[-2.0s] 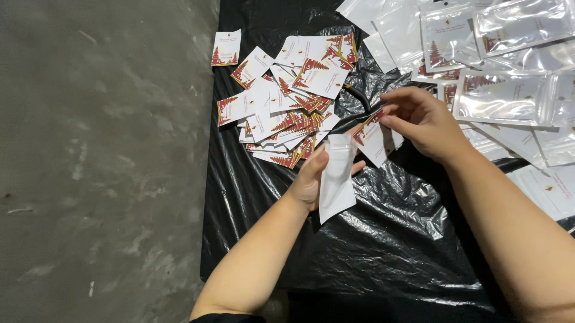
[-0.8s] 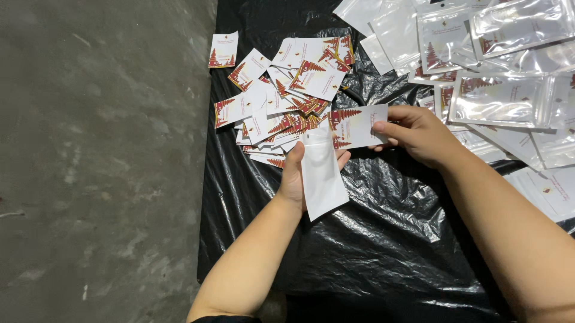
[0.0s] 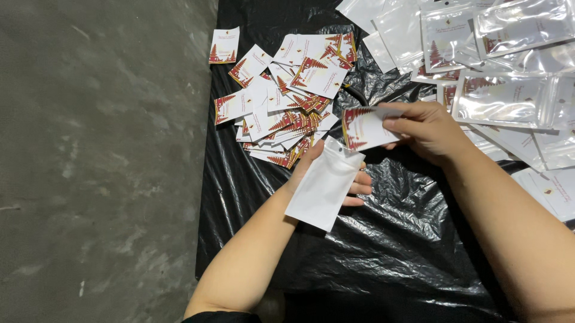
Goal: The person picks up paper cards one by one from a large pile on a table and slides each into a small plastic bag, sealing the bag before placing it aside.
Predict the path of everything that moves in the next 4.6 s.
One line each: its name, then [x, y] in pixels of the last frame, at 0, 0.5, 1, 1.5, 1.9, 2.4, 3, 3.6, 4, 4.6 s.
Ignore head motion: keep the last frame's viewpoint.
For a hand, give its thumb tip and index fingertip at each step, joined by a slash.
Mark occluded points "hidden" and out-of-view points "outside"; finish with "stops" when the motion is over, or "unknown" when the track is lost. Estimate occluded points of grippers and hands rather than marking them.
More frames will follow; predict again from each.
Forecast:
small white zip bag: [325, 185] [325, 193] [330, 204] [332, 207] [335, 208] [344, 194] [339, 188] [336, 182] [338, 180] [338, 176]
white card with red temple print: [371, 127] [374, 155] [380, 168] [379, 175] [377, 179] [366, 148] [359, 146] [347, 148] stops
left hand: [317, 141]/[363, 166] [326, 148]/[369, 184] [344, 158]/[373, 195] [351, 163]/[374, 199] [354, 166]/[378, 200] [336, 149]/[381, 168] [327, 146]/[371, 155] [320, 140]/[362, 144] [319, 140]/[364, 146] [321, 146]/[355, 135]
right hand: [386, 124]/[381, 106] [388, 146]/[380, 134] [391, 152]/[382, 144] [389, 159]/[379, 150] [386, 162]/[373, 154] [396, 122]/[384, 108] [393, 127]/[371, 113] [371, 171]/[357, 118] [369, 173]/[356, 117] [364, 164]/[354, 118]

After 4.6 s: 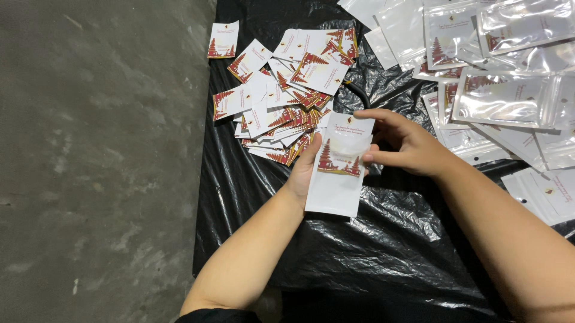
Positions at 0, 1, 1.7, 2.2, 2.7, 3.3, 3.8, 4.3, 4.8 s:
small white zip bag: [338, 174] [340, 176] [341, 178] [345, 175] [342, 162] [348, 168] stops
white card with red temple print: [345, 144] [341, 173] [341, 182] [344, 183] [343, 169] [349, 174] stops
left hand: [320, 143]/[355, 133] [330, 137]/[363, 142] [334, 141]/[363, 138] [338, 134]/[365, 135] [337, 135]/[339, 146] [341, 148]/[343, 159] [343, 146]/[347, 158] [341, 150]/[344, 165] [329, 143]/[335, 166]
right hand: [364, 162]/[355, 115] [363, 160]/[356, 146] [363, 160]/[354, 154] [364, 159]/[353, 155] [356, 145]/[359, 113] [351, 141]/[362, 136] [349, 138]/[356, 124] [349, 139]/[352, 135] [359, 135]/[351, 137]

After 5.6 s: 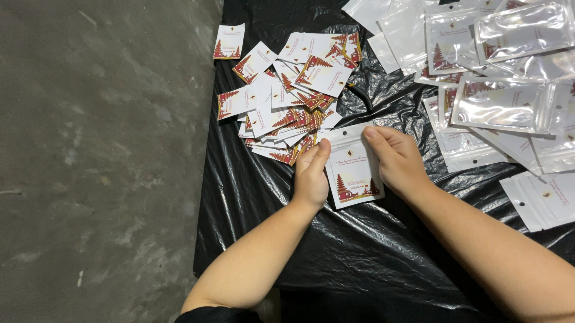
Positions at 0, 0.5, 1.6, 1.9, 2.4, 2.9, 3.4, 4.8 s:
small white zip bag: [352, 165] [352, 161] [529, 85] stops
white card with red temple print: [353, 172] [354, 168] [521, 88] stops
small white zip bag: [404, 37] [404, 37] [404, 37] [404, 37] [404, 37] [404, 37] [398, 37] [306, 147]
left hand: [329, 130]/[338, 163] [316, 132]/[344, 141] [330, 144]/[339, 140] [370, 177]/[379, 170] [411, 215]/[408, 191] [426, 241]/[429, 229] [409, 218]/[415, 205] [314, 130]/[357, 138]
right hand: [367, 129]/[354, 134] [368, 126]/[357, 131] [557, 42]/outside [415, 103]/[435, 75] [365, 145]/[371, 119] [353, 129]/[356, 106] [392, 76]/[389, 69] [346, 145]/[334, 149]

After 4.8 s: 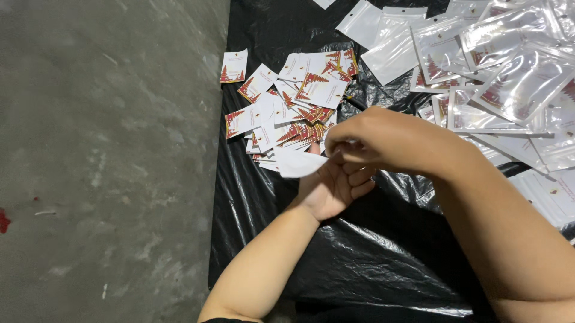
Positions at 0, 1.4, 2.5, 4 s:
small white zip bag: [304, 161] [343, 180] [343, 180] [334, 188]
small white zip bag: [395, 56] [402, 46] [378, 65] [380, 67]
left hand: [316, 144]/[358, 148] [340, 163]/[367, 138] [320, 145]/[368, 142] [328, 158]/[356, 157]
right hand: [345, 156]/[334, 161] [401, 76]/[418, 61] [380, 88]/[390, 81] [341, 164]/[355, 172]

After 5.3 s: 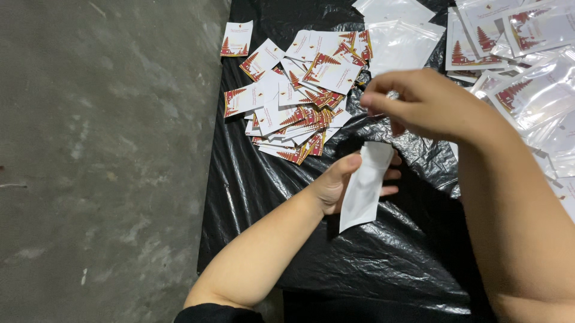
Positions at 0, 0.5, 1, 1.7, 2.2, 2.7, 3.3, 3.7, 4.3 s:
small white zip bag: [365, 187] [366, 191] [366, 190] [360, 184] [354, 176] [347, 168] [341, 163] [341, 163] [344, 174]
white card with red temple print: [332, 73] [330, 71] [340, 78] [338, 84] [350, 87] [348, 98] [357, 100] [367, 95] [376, 122]
left hand: [361, 161]/[392, 153] [362, 163]/[401, 168] [362, 163]/[402, 169] [347, 153]/[398, 159] [338, 147]/[388, 143] [323, 135]/[365, 125] [316, 128]/[361, 126] [318, 127]/[363, 130] [335, 125]/[383, 150]
right hand: [363, 101]/[366, 113] [352, 114]/[343, 104] [349, 111]/[346, 91] [352, 91]/[350, 92] [361, 89]/[386, 66] [360, 92]/[353, 80] [371, 100]/[363, 90] [377, 90]/[372, 83] [385, 114]/[377, 110]

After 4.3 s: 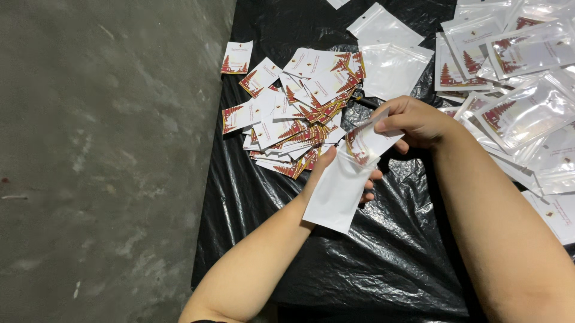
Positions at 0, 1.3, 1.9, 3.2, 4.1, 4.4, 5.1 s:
small white zip bag: [340, 189] [342, 197] [344, 200] [339, 175] [340, 175] [338, 174] [335, 174]
white card with red temple print: [371, 139] [380, 160] [379, 162] [337, 122] [342, 124] [339, 131] [334, 134]
left hand: [331, 141]/[377, 167] [345, 150]/[381, 181] [347, 152]/[379, 180] [306, 148]/[350, 141] [315, 140]/[352, 139] [310, 138]/[349, 134] [307, 140]/[351, 138]
right hand: [379, 131]/[371, 128] [387, 148]/[377, 147] [383, 150]/[375, 150] [352, 118]/[343, 86] [344, 118]/[346, 90] [339, 123]/[338, 96] [352, 114]/[335, 100]

